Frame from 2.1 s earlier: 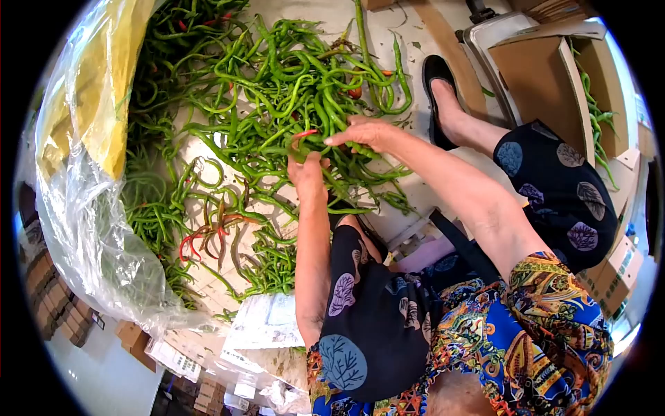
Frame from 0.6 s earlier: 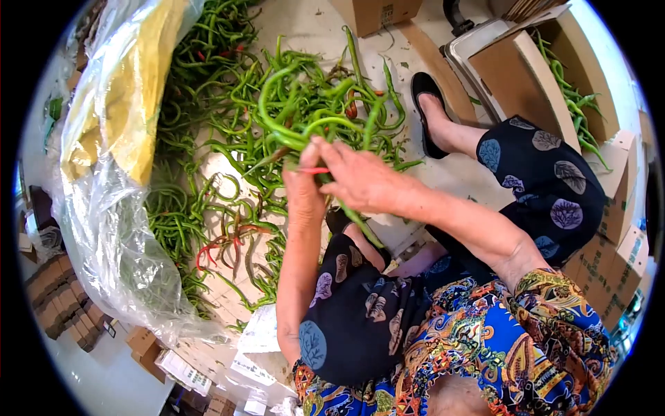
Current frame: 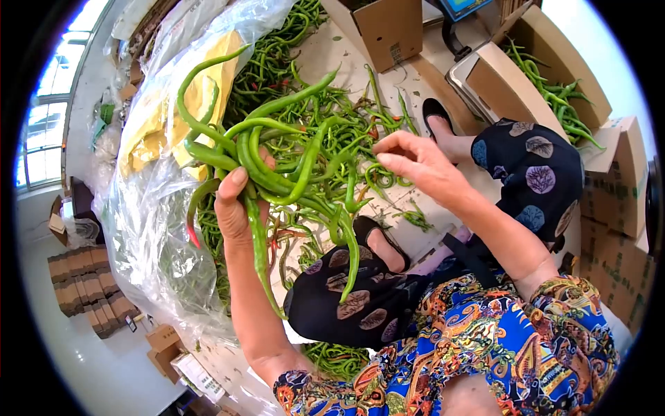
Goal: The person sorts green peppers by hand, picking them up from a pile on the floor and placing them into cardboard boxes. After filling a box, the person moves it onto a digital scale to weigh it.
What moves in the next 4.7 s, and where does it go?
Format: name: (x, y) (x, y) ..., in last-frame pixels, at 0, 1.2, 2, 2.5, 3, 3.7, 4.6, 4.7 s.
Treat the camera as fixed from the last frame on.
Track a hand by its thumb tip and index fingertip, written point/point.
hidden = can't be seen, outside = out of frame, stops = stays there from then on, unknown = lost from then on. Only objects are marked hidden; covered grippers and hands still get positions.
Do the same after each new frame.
bunch of long green peppers: (268, 166) (323, 214) (318, 195) (332, 220) (346, 214) (349, 204) (375, 212) (370, 201)
red-tipped green pepper: (199, 196) hidden hidden (297, 247) (305, 230) (310, 216) (329, 224) (326, 215)
curled green pepper: hidden (389, 170) (226, 411) hidden hidden hidden hidden hidden
long dark green pepper: hidden hidden hidden (346, 185) (349, 151) (227, 181) hidden hidden
left hand: (240, 173)/(251, 141) (285, 225)/(286, 190) (306, 207)/(306, 177) (306, 233)/(310, 175) (316, 223)/(332, 169) (337, 197)/(329, 161) (363, 220)/(393, 181) (356, 207)/(383, 172)
right hand: (382, 161)/(378, 154) (424, 173)/(410, 164) (231, 372)/(226, 341) (367, 192)/(363, 173) (371, 152)/(374, 136) (284, 170)/(309, 123) (368, 171)/(363, 174) (364, 156)/(361, 160)

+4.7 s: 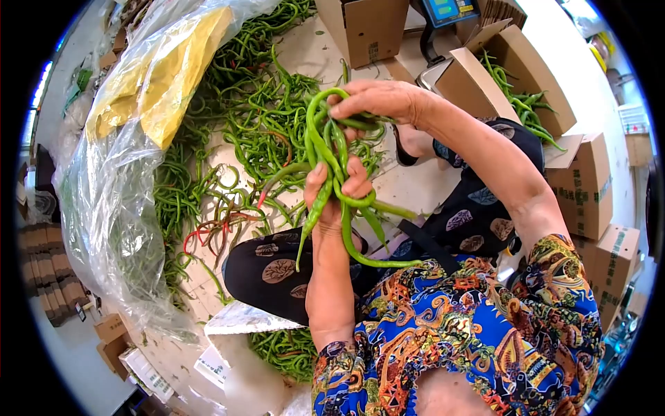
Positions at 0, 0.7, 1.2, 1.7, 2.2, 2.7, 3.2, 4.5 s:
bunch of long green peppers: (335, 161) (324, 168) (329, 167) (331, 168) (333, 139) (349, 153) (388, 133) (401, 122)
red-tipped green pepper: (288, 171) (276, 169) (280, 168) (281, 168) (295, 138) (285, 148) (403, 160) (315, 159)
left hand: (320, 163)/(350, 134) (310, 151)/(308, 125) (321, 151)/(319, 132) (316, 145)/(312, 131) (325, 137)/(328, 124) (313, 142)/(315, 135) (395, 171)/(384, 159) (301, 145)/(316, 122)
right hand: (334, 115)/(329, 122) (358, 120)/(359, 121) (365, 121)/(371, 117) (347, 182)/(368, 154) (352, 144)/(344, 142) (357, 138)/(354, 143) (385, 132)/(373, 126) (419, 93)/(405, 87)

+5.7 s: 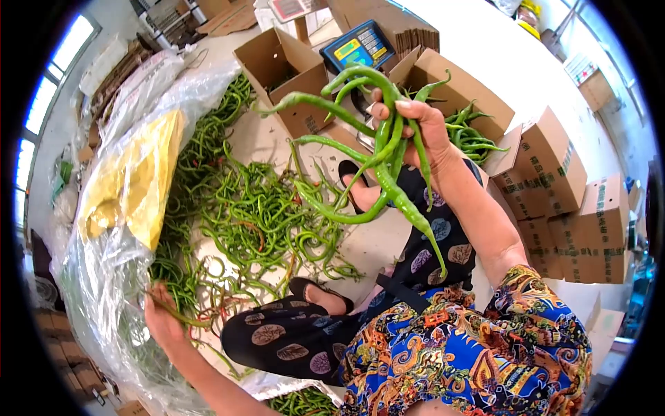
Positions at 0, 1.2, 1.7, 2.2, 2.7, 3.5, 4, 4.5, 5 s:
bunch of long green peppers: (387, 135) (449, 92) (449, 92) hidden hidden hidden hidden hidden hidden
long curved green pepper: hidden (479, 95) (469, 95) (432, 76) (442, 83) hidden hidden hidden hidden
handful of thick green peppers: hidden hidden hidden hidden hidden hidden (274, 216) (267, 203) (304, 239)
left hand: (146, 294)/(150, 283) (242, 223)/(243, 214) (264, 222)/(266, 214) (263, 209)/(266, 204) (247, 209)/(250, 202) (270, 256)/(268, 250) (268, 230)/(265, 225) (265, 217)/(270, 219) (303, 253)/(301, 246)
right hand: (402, 102)/(373, 95) (428, 112)/(438, 89) (470, 116)/(461, 100) (449, 87)/(446, 83) (452, 90)/(451, 87) (349, 218)/(347, 210) (335, 189)/(338, 187) (325, 189)/(329, 181) (312, 190)/(314, 184)

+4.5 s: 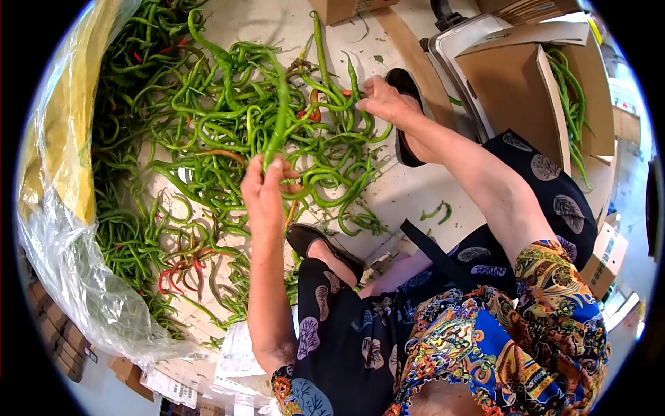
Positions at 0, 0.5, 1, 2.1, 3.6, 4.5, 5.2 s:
handful of thick green peppers: (279, 130) (320, 174) (316, 184) (343, 215) (357, 171) (194, 249) (229, 349)
handful of slender green peppers: (353, 81) (350, 86) (330, 88) (363, 134) (380, 124) (419, 192) (458, 274)
left hand: (276, 158)/(283, 159) (316, 194)/(315, 185) (310, 203)/(304, 193) (322, 211)/(329, 202) (335, 167)/(337, 158) (221, 333)/(198, 269) outside/(372, 407)
right hand: (363, 103)/(367, 91) (348, 105)/(347, 92) (342, 104)/(342, 85) (382, 145)/(375, 133) (380, 139)/(383, 127) (426, 209)/(406, 186) (461, 317)/(432, 267)

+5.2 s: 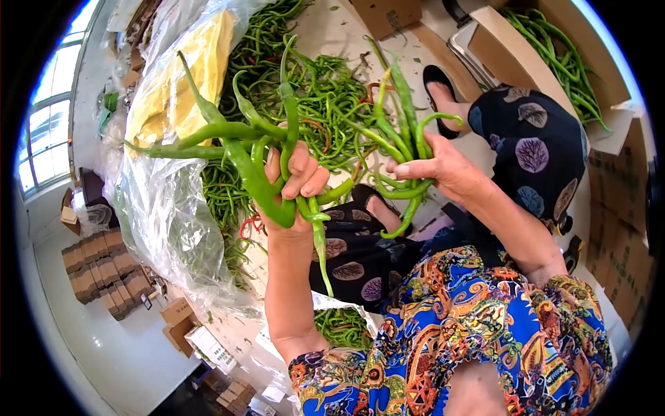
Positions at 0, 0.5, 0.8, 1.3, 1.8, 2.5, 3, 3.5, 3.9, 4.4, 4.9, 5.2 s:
handful of thick green peppers: (260, 151) (343, 141) (318, 139) (311, 144) (344, 87) (568, 48) hidden hidden hidden hidden hidden hidden
handful of slender green peppers: (403, 146) (419, 151) (426, 152) (430, 147) (419, 144) (462, 125) (443, 135) (437, 137) (444, 136) (426, 131) (377, 136) (384, 141)
long thin green pepper: hidden hidden hidden hidden hidden hidden (341, 128) (207, 247) (285, 331) hidden hidden hidden
left hand: (264, 150)/(283, 123) (340, 165)/(336, 129) (298, 156)/(305, 139) (297, 160)/(247, 125) (326, 84)/(312, 57) (429, 151)/(436, 114) (402, 186)/(411, 165) (241, 256)/(237, 240) (265, 317)/(261, 311) (436, 170)/(412, 132) (363, 158)/(375, 135) (371, 165)/(383, 137)
right hand: (399, 170)/(388, 144) (407, 176)/(396, 156) (421, 173)/(413, 161) (430, 170)/(425, 143) (439, 177)/(438, 157) (449, 133)/(441, 117) (439, 148)/(424, 130) (436, 150)/(419, 122) (452, 144)/(429, 118) (440, 122)/(414, 118) (451, 120)/(437, 118) (440, 133)/(424, 127)

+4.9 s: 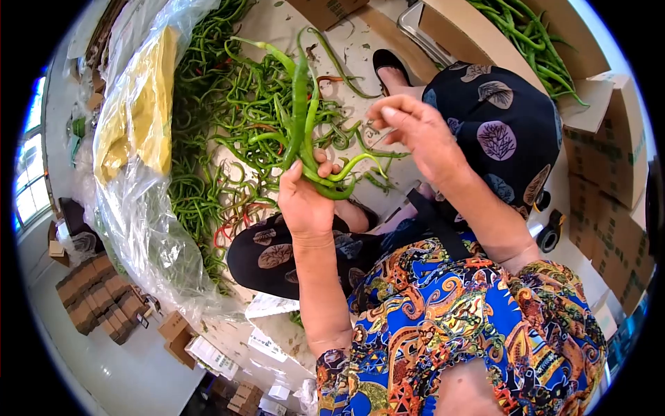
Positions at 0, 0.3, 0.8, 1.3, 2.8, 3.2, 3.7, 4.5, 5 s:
handful of slender green peppers: (309, 140) (316, 145) (345, 155) (364, 173) outside (528, 4) hidden hidden hidden
left hand: (298, 165)/(310, 137) (305, 172)/(318, 138) (335, 181)/(328, 146) (357, 193)/(352, 160) outside (501, 5)/outside (259, 152)/(261, 143) (350, 162)/(346, 154) (324, 129)/(315, 118)
right hand: (387, 111)/(373, 110) (375, 127)/(360, 121) (374, 129)/(358, 118) (383, 105)/(369, 105) (358, 154)/(353, 152) (356, 155)/(352, 154) (395, 111)/(391, 107) (363, 140)/(366, 146) (360, 144)/(362, 142)

